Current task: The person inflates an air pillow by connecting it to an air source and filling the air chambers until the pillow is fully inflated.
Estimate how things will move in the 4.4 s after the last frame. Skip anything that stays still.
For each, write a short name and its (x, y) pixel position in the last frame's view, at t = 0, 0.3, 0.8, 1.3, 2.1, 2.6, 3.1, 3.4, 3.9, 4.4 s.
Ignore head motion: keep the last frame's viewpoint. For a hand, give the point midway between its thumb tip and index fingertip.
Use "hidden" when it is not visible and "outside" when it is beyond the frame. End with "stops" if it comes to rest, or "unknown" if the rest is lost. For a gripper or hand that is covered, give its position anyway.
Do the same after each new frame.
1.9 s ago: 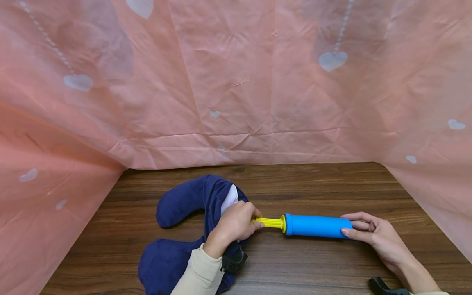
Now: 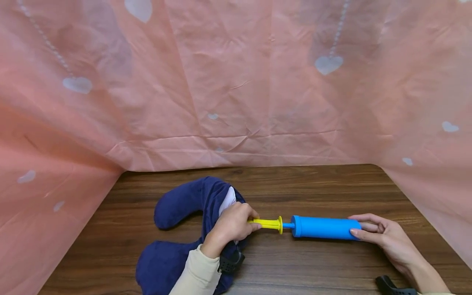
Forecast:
blue and yellow hand pump: (310, 227) (301, 227) (319, 228) (353, 231) (306, 227) (298, 226) (333, 228) (350, 230) (324, 226) hidden
right hand: (353, 223) (343, 224) (362, 223) (402, 226) (348, 224) (341, 223) (379, 224) (398, 224) (368, 223) unknown

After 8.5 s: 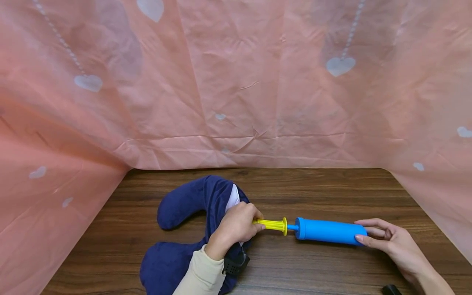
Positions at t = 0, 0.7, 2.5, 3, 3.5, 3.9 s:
blue and yellow hand pump: (315, 230) (300, 231) hidden (389, 237) (386, 249) (386, 249)
navy U-shaped inflatable neck pillow: (217, 216) (218, 216) (220, 219) (213, 219) (217, 218) (226, 221)
left hand: (269, 225) (268, 225) (249, 225) (240, 219) (245, 220) (258, 223)
right hand: (359, 229) (318, 230) unknown

